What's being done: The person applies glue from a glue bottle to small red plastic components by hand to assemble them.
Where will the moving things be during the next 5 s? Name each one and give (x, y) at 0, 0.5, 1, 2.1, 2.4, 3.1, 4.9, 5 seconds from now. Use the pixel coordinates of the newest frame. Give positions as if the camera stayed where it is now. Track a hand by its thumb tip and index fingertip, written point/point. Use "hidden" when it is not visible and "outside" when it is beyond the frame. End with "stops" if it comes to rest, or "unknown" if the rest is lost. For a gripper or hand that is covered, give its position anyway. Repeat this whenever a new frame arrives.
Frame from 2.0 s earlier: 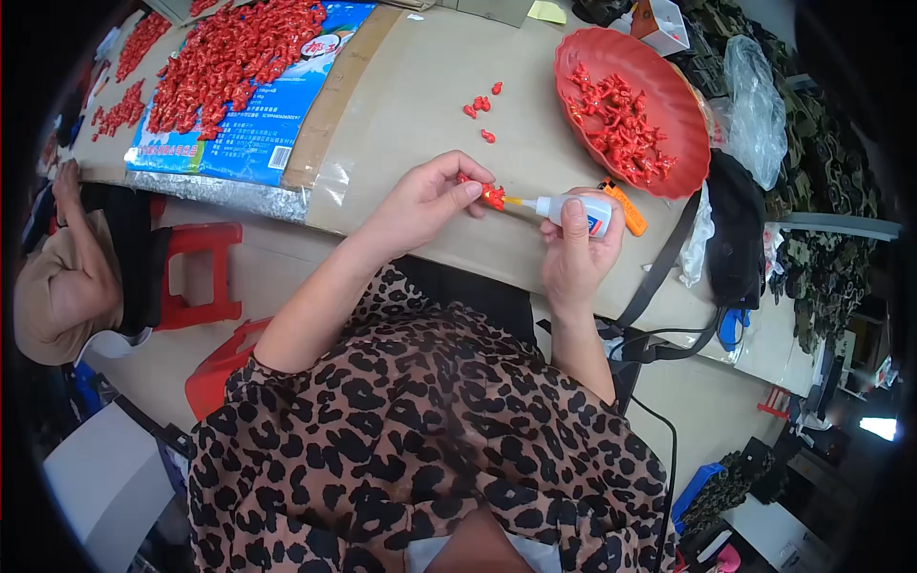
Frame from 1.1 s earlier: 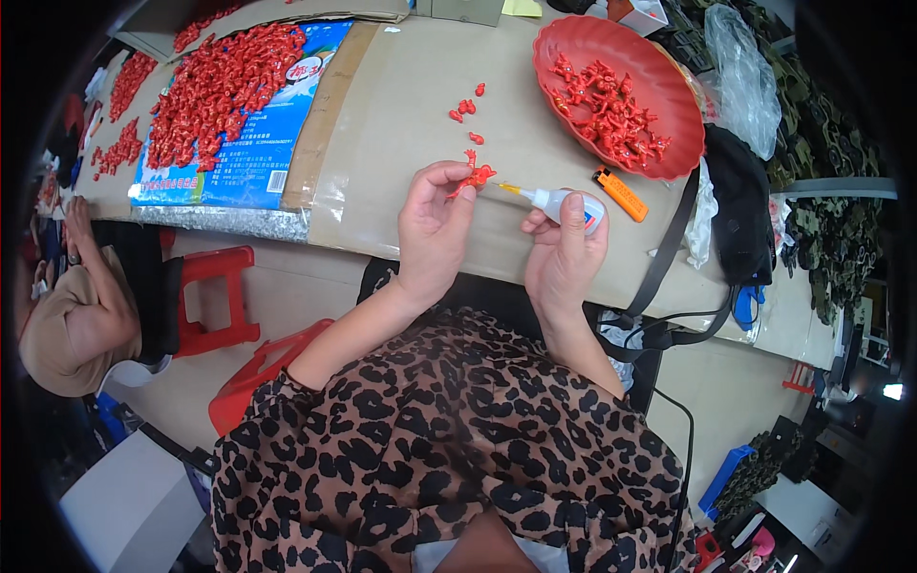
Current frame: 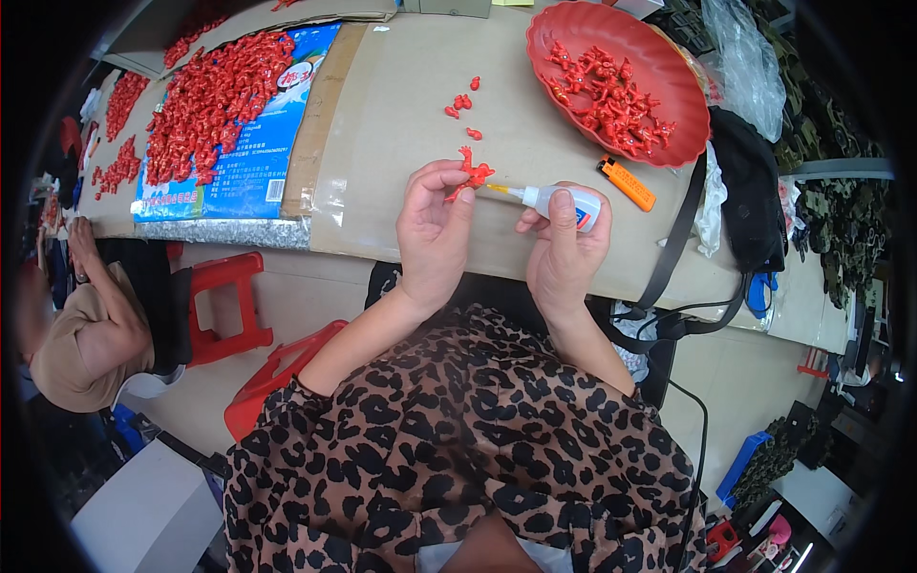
white glue bottle with yellow nozzle: (562, 205) (563, 202) (569, 193) (558, 195) (558, 195) (568, 181) (558, 225) (559, 226)
red plastic toy figure: (473, 173) (471, 173) (483, 177) (463, 210) (461, 212) (464, 209) (492, 221) (493, 221)
small red plastic part: (474, 133) (474, 133) (474, 133) (474, 133) (474, 133) (474, 133) (512, 216) (513, 217)
left hand: (472, 194)/(467, 178) (473, 194)/(462, 180) (470, 186)/(468, 169) (469, 195)/(510, 198) (469, 192)/(508, 196) (470, 190)/(508, 190) (489, 230)/(493, 212) (490, 231)/(494, 213)
right hand: (569, 195)/(568, 192) (567, 196)/(569, 189) (593, 183)/(579, 183) (562, 181)/(563, 177) (562, 182)/(561, 181) (576, 178)/(577, 172) (532, 214)/(527, 214) (531, 216)/(528, 216)

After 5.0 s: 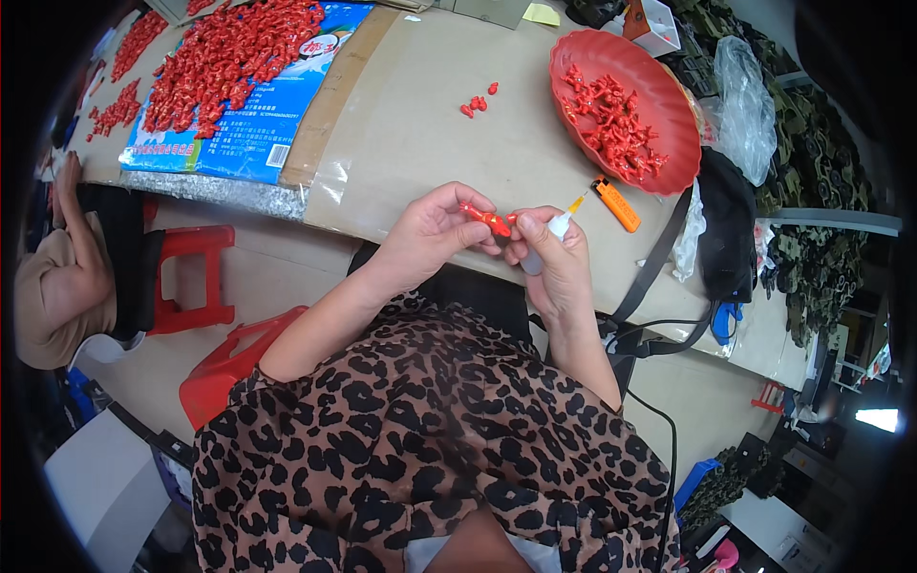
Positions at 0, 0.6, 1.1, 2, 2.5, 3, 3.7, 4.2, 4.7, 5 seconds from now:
right hand: (528, 220)/(524, 220) (520, 226)/(520, 232) (514, 224)/(516, 231) (514, 222)/(513, 226) (509, 231)/(508, 235) (509, 230)/(508, 232) (508, 227)/(509, 230) (508, 224)/(512, 224) stops

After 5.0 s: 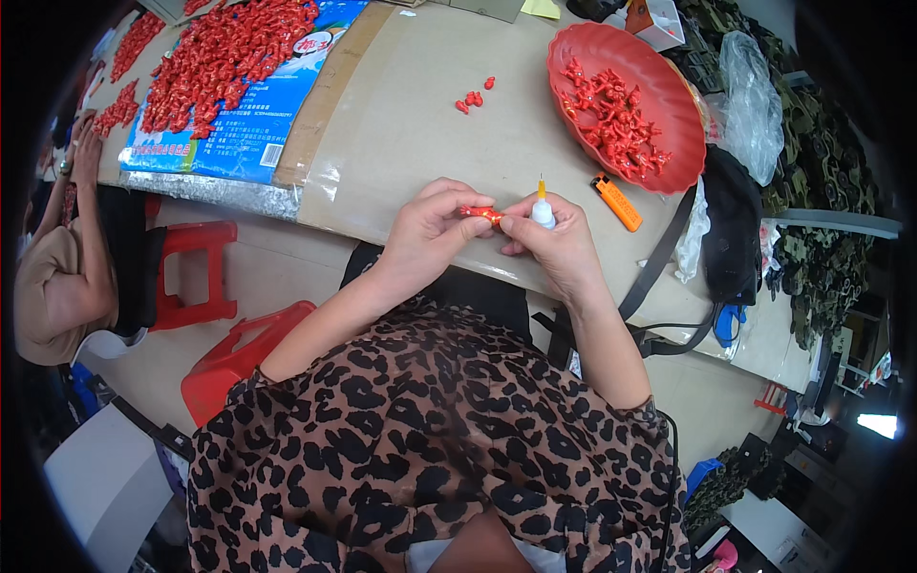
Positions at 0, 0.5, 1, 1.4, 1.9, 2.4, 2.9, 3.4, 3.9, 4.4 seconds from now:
white glue bottle with yellow nozzle: (543, 215) (538, 217) (538, 215) (538, 207) (531, 211) (531, 208) (530, 201) (544, 220) stops
red plastic toy figure: (484, 213) (478, 217) (479, 214) (483, 202) (477, 205) (477, 201) (475, 195) (488, 208) stops
left hand: (485, 222)/(495, 208) (487, 229)/(493, 209) (489, 226)/(495, 211) (488, 216)/(492, 205) (486, 223)/(490, 211) (489, 221)/(490, 208) (489, 209)/(493, 199) (481, 197)/(500, 198) (483, 203)/(505, 202) (479, 208)/(502, 199)

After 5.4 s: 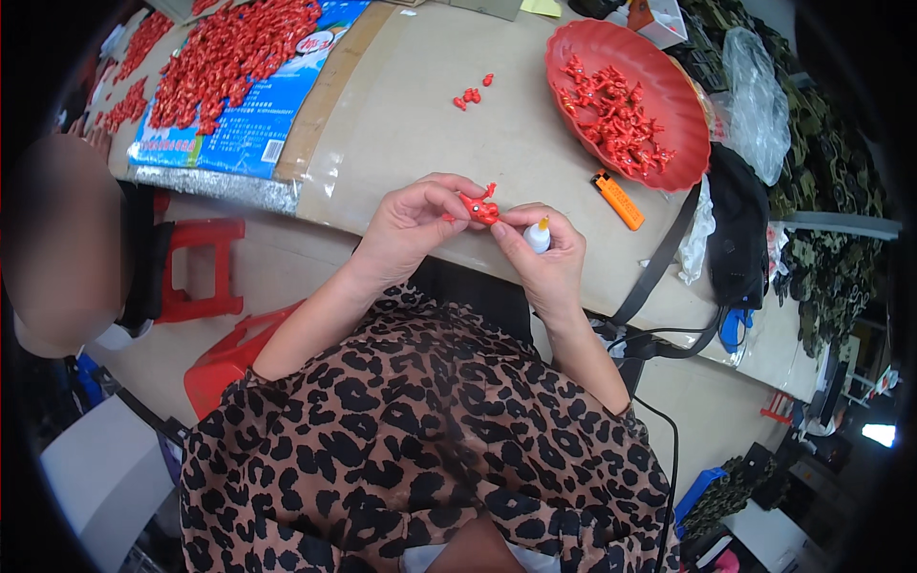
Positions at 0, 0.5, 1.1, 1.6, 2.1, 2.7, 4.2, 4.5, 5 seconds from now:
white glue bottle with yellow nozzle: (537, 239) (560, 246) (566, 254) (568, 251) (563, 232) (548, 210) stops
red plastic toy figure: (483, 209) (592, 122) hidden hidden hidden hidden hidden hidden hidden
red plastic toy figure: hidden hidden hidden hidden (389, 36) (446, 190) (455, 193) (455, 192) hidden
left hand: (466, 220)/(469, 216) (572, 128)/(588, 113) outside outside (370, 25)/(396, 35) (458, 207)/(458, 179) (472, 207)/(462, 183) (472, 206)/(462, 183) unknown
right hand: (502, 228)/(507, 221) (526, 233)/(530, 226) (539, 245)/(542, 239) (541, 243)/(544, 237) (549, 220)/(545, 213) (563, 211)/(551, 178) (534, 218)/(551, 199) stops

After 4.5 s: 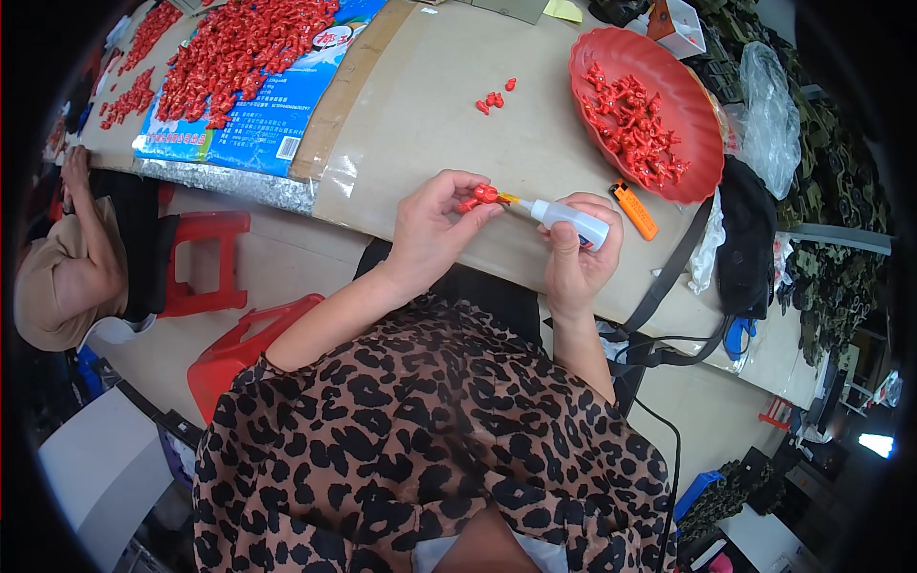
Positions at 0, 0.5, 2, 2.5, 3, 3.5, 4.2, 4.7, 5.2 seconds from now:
white glue bottle with yellow nozzle: (570, 222) (569, 223) (545, 198) (575, 207) (571, 209) (569, 211) (577, 216) (575, 221) (567, 225)
right hand: (562, 227)/(578, 209) (560, 226)/(578, 211) (592, 189)/(555, 186) (593, 199)/(581, 193) (578, 203)/(576, 192) (572, 204)/(572, 195) (594, 207)/(583, 205) (577, 212)/(580, 207) (585, 220)/(574, 215)

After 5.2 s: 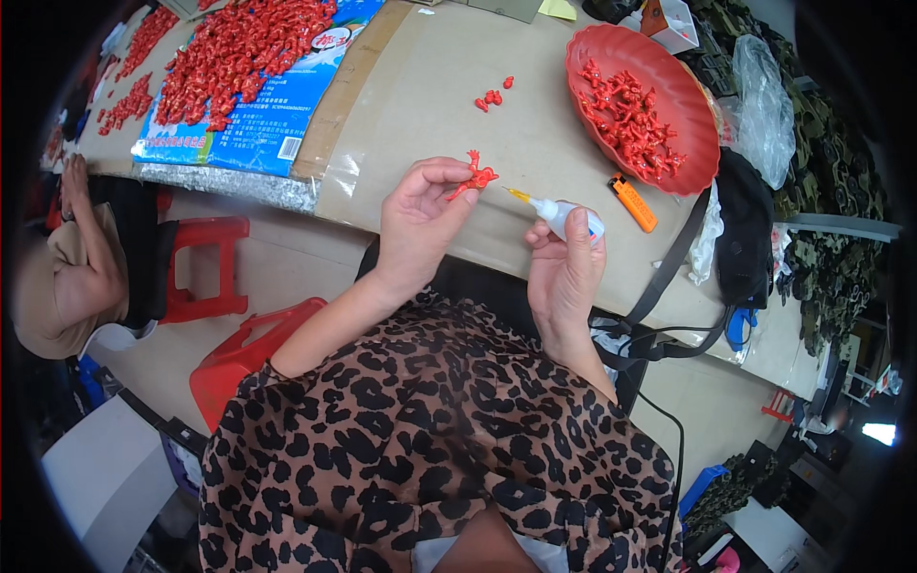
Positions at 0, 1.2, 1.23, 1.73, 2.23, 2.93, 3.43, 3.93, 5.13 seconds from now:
white glue bottle with yellow nozzle: (567, 219) (558, 224) (557, 224) (564, 224) (571, 210) (565, 214) (562, 195) (558, 197) (565, 190)
red plastic toy figure: (477, 178) (475, 176) (475, 176) (475, 176) (479, 180) (464, 202) (465, 210) (465, 208) (465, 193)
left hand: (479, 201)/(478, 182) (478, 201)/(471, 180) (478, 201)/(470, 180) (477, 201)/(469, 179) (478, 195)/(472, 173) (475, 187)/(520, 201) (477, 202)/(519, 226) (475, 201)/(518, 225) (454, 168)/(497, 198)
right hand: (585, 214)/(574, 209) (557, 219)/(564, 213) (555, 219)/(564, 214) (561, 220)/(570, 212) (593, 205)/(580, 198) (586, 204)/(570, 200) (566, 185)/(561, 181) (560, 186)/(559, 183) (584, 183)/(562, 181)

